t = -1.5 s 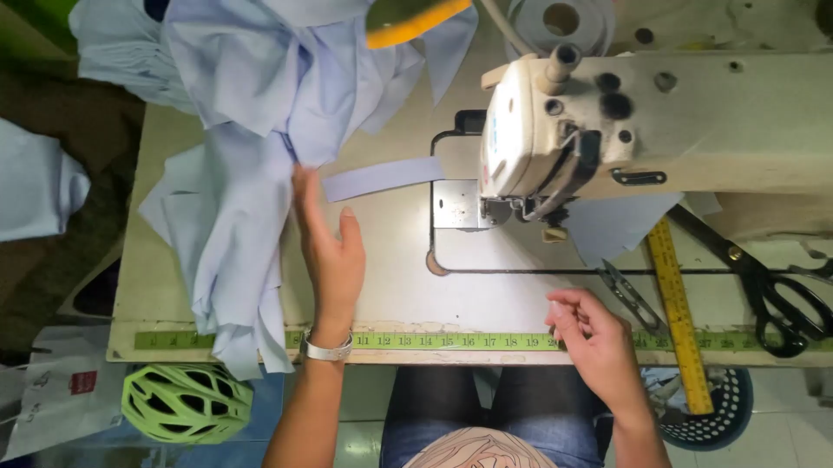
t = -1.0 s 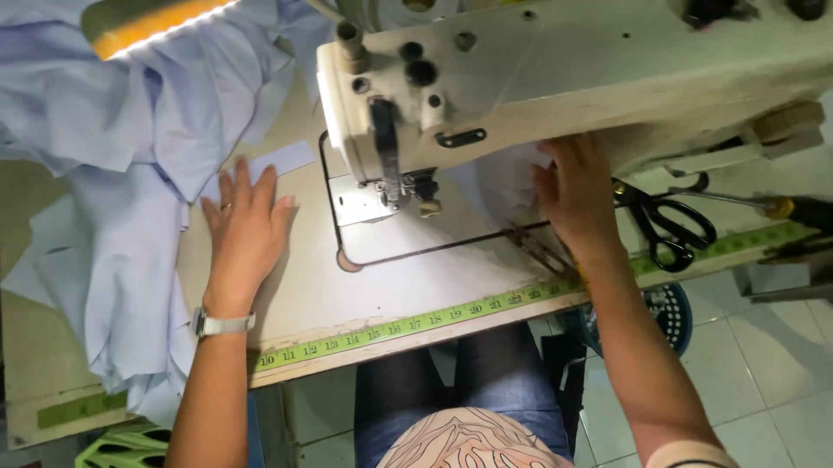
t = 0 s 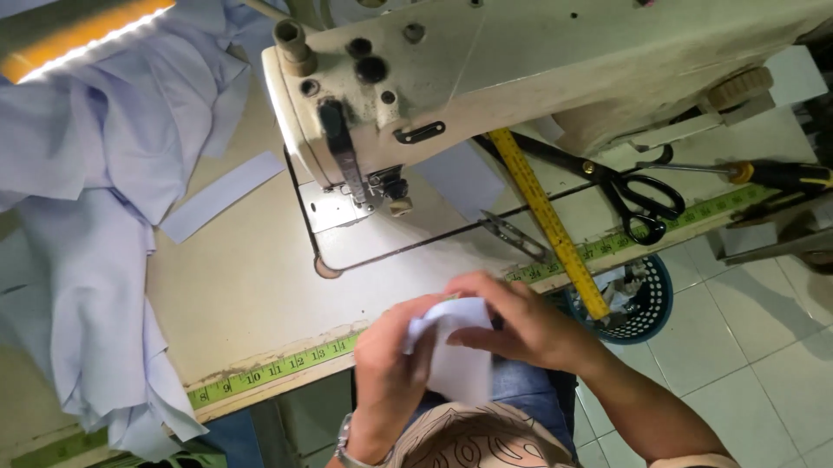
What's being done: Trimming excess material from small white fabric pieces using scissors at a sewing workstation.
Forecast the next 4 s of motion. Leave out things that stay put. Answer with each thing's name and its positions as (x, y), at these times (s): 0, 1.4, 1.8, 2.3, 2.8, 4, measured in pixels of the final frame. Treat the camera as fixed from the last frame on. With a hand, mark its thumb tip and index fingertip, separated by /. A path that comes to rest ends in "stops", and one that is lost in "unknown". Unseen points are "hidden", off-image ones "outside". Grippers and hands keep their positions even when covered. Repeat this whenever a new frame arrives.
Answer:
pale blue rectangular fabric piece: (454, 346) (352, 307) (358, 301) stops
left hand: (436, 321)/(438, 303) (346, 348)/(337, 301) (288, 302)/(280, 275) (292, 304)/(274, 274) (301, 305)/(299, 285) (312, 308)/(319, 302)
right hand: (455, 341)/(446, 297) (421, 334)/(405, 335) (407, 285)/(403, 260) (407, 285)/(407, 258) (408, 289)/(407, 267) (398, 295)/(392, 297)

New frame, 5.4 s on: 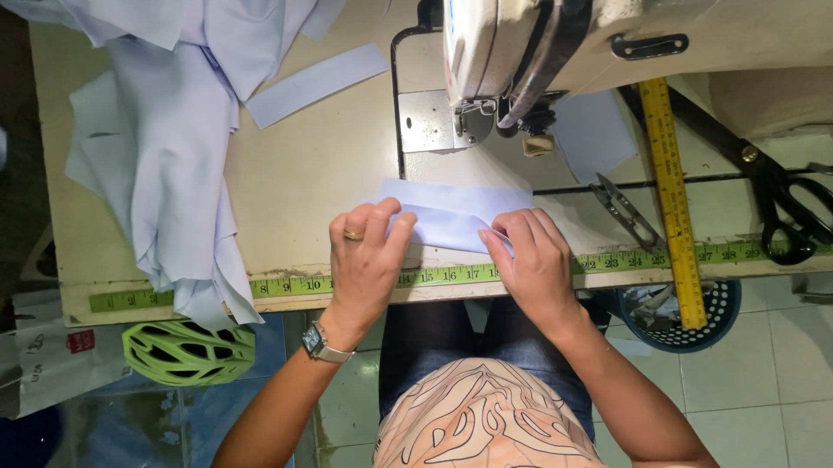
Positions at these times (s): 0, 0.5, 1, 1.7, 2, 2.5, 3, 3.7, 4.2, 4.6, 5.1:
pale blue rectangular fabric piece: (453, 217) (458, 215) (454, 216) (493, 240) (483, 238) (478, 233) (470, 235) (476, 235) stops
left hand: (405, 224)/(406, 223) (417, 227)/(419, 217) (451, 219)/(427, 185) (488, 238)/(499, 193) (478, 234)/(491, 190) (470, 232)/(480, 193) (467, 229)/(482, 201) (475, 227)/(459, 178) stops
right hand: (481, 230)/(498, 231) (487, 231)/(506, 224) (471, 271)/(480, 248) (530, 202)/(522, 193) (498, 200)/(487, 184) (508, 203)/(501, 178) (477, 221)/(472, 184) (484, 221)/(479, 185) (479, 216)/(474, 182) (470, 216)/(465, 184) (480, 216)/(469, 189)

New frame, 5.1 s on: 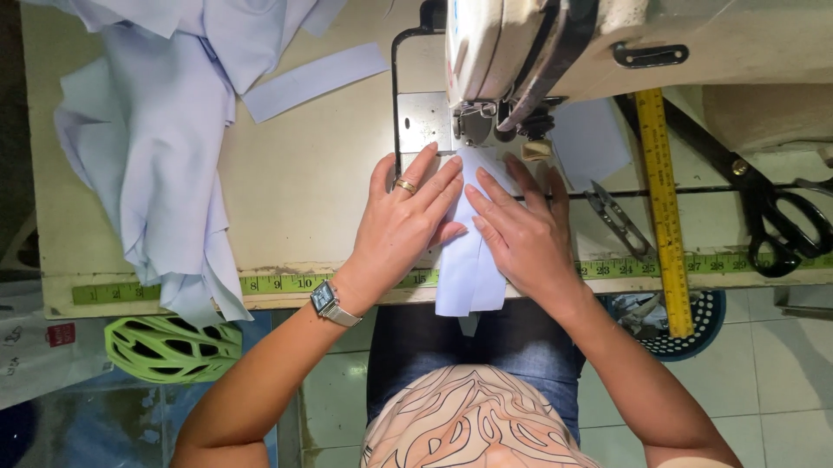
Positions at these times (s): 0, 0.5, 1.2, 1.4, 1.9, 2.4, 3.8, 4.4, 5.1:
pale blue rectangular fabric piece: (472, 234) (477, 225) (481, 205) (478, 202) (478, 199) (474, 199) (473, 197) (475, 197) (476, 185)
left hand: (469, 224)/(460, 177) (471, 216)/(455, 171) (464, 182)/(448, 141) (463, 177)/(449, 138) (462, 173)/(453, 140) (462, 174)/(452, 147) (459, 170)/(451, 149) (461, 173)/(455, 152) (464, 162)/(454, 140)
right hand: (475, 216)/(464, 188) (475, 211)/(461, 182) (477, 179)/(464, 146) (479, 176)/(466, 142) (479, 171)/(464, 140) (474, 171)/(454, 140) (475, 171)/(455, 138) (476, 171)/(459, 139) (475, 158)/(452, 131)

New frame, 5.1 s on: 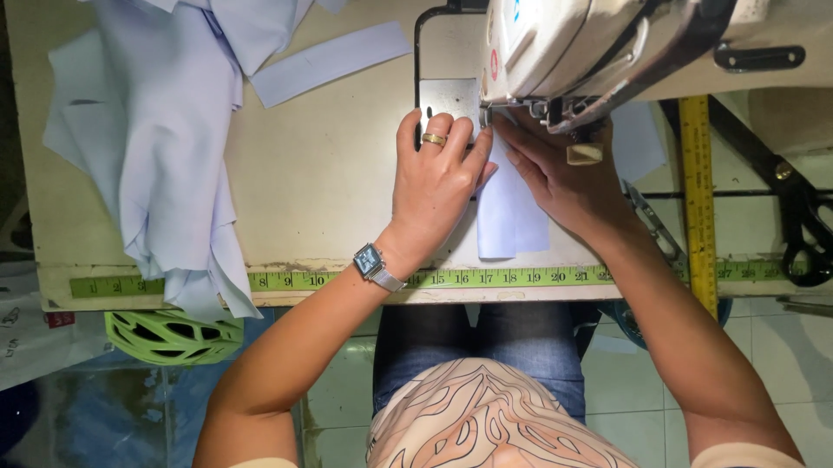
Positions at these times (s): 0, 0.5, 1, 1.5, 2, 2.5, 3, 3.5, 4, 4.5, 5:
left hand: (496, 159)/(485, 134) (506, 174)/(493, 139) (506, 193)/(484, 160) (514, 224)/(495, 208) (510, 294)/(516, 254) (508, 305)/(512, 256) (487, 252)/(496, 214) (480, 276)/(491, 236) (476, 260)/(482, 234) (470, 254)/(479, 229) (468, 239)/(483, 217)
right hand: (509, 156)/(487, 126) (513, 265)/(496, 233) (544, 222)/(528, 200) (530, 219)/(499, 180) (529, 225)/(496, 183) (520, 269)/(486, 224) (519, 262)/(491, 219) (523, 258)/(495, 220) (524, 258)/(493, 222) (521, 249)/(491, 216) (521, 234)/(489, 207)

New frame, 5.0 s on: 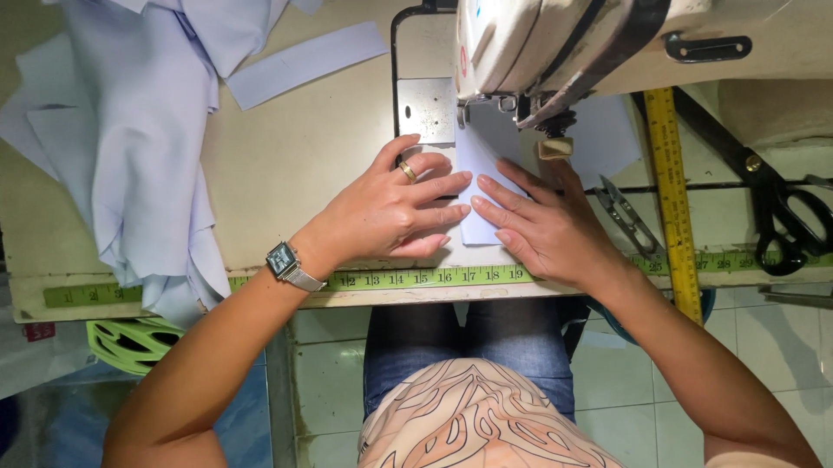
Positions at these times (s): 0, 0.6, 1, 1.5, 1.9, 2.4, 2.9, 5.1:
pale blue rectangular fabric piece: (488, 166) (487, 152) (485, 145) (482, 134) (480, 132) (479, 137) (479, 133) outside
left hand: (449, 236)/(463, 214) (445, 214)/(460, 195) (446, 195)/(459, 177) (442, 167)/(456, 155) (441, 157)/(453, 143) (446, 187)/(463, 160) (443, 172)/(462, 148) (453, 34)/(444, 32)
right hand: (500, 230)/(469, 203) (501, 212)/(469, 187) (502, 191)/(470, 166) (500, 171)/(472, 140) (502, 163)/(475, 129) (495, 182)/(477, 142) (499, 167)/(477, 130) unknown

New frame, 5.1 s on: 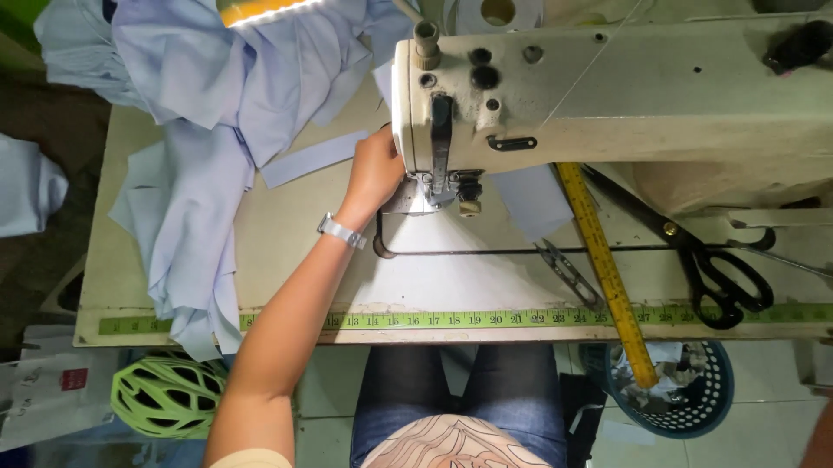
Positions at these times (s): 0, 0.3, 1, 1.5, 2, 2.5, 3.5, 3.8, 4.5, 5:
pale blue rectangular fabric piece: (389, 97) (365, 118) (288, 246) (320, 263) (366, 265) (354, 284) (303, 304) (303, 307) (301, 305) (314, 283)
small metal thread snips: (568, 273) (568, 273) (552, 268) (548, 274) (550, 278) (550, 278) (473, 288) (384, 288) (371, 284) (392, 265)
left hand: (412, 146)/(408, 144) (392, 150)/(388, 154) (312, 240)/(307, 232) (327, 262)/(357, 243) (379, 275)/(395, 254) (384, 274)/(392, 253) (331, 274)/(348, 264) (330, 273)/(349, 267) (328, 275)/(350, 267) (331, 269)/(336, 254)

